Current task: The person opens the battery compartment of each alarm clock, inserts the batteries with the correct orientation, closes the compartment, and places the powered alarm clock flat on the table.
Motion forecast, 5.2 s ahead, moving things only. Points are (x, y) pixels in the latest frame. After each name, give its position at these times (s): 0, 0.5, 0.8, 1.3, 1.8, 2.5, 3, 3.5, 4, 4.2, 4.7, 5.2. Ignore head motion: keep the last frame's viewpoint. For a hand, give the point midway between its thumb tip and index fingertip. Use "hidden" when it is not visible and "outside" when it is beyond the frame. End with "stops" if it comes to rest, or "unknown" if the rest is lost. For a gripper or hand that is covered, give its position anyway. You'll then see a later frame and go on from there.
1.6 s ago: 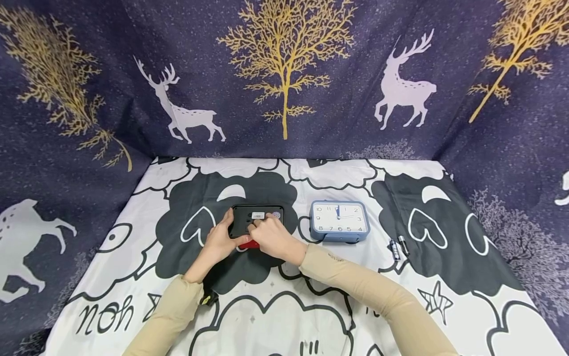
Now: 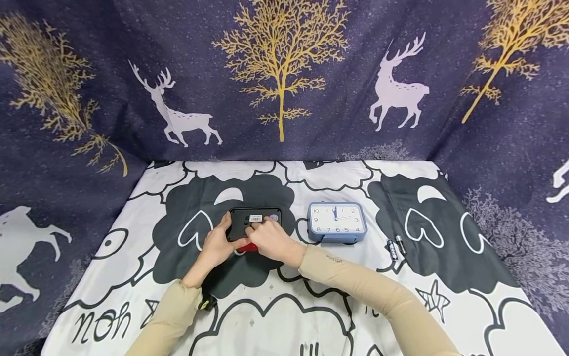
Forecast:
right hand: (252, 236) (251, 234) (248, 233) (251, 234) (250, 228) (250, 228) (253, 229) (258, 231) (261, 236) (263, 238) (267, 240) (270, 242)

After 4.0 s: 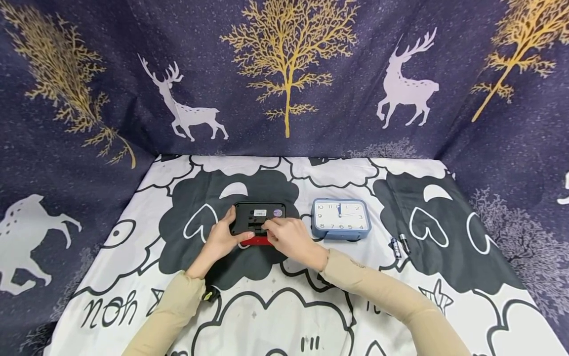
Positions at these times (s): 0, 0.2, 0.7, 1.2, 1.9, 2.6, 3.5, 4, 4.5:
black battery cover: (260, 226) (260, 227) (260, 229) (263, 231) (265, 239) (270, 248) (277, 259) stops
right hand: (266, 231) (267, 233) (271, 235) (274, 237) (276, 243) (277, 253) (285, 261) stops

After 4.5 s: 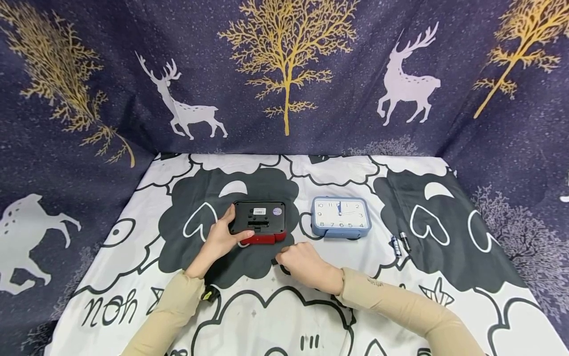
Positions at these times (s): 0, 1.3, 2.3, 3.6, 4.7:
right hand: (286, 263) (327, 245) (378, 249) (389, 232) (380, 232)

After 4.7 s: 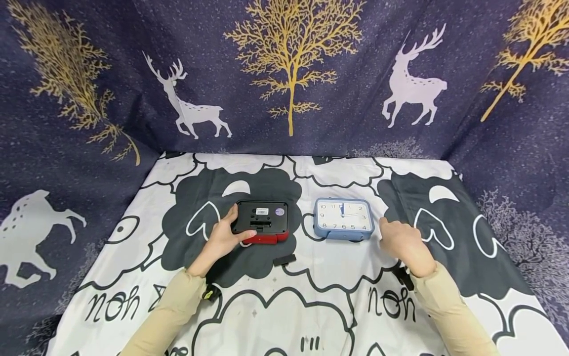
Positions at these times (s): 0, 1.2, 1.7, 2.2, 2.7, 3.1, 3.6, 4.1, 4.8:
blue battery: hidden (344, 220) (329, 215) (314, 218) (300, 224) (289, 223) (278, 222) (272, 224) (270, 224)
right hand: (384, 234) (341, 222) (326, 215) (309, 216) (296, 223) (287, 223) (277, 223) (269, 225) (267, 226)

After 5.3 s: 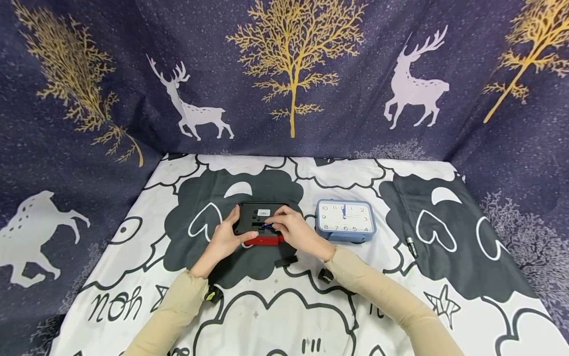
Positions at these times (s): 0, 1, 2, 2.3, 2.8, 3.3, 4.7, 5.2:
black battery cover: (286, 261) (286, 261) (286, 261) (286, 261) (286, 261) (286, 261) (274, 264) (275, 270)
right hand: (268, 224) (263, 226) (268, 225) (269, 224) (269, 226) (270, 225) (266, 271) (273, 286)

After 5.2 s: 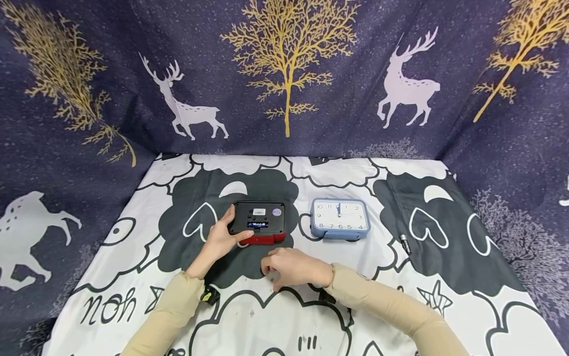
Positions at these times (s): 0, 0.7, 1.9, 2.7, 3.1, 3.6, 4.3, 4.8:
black battery cover: (270, 269) (275, 261) (273, 260) (259, 231) (255, 227) (252, 225) stops
right hand: (269, 285) (276, 265) (280, 260) (263, 233) (263, 230) (259, 228) stops

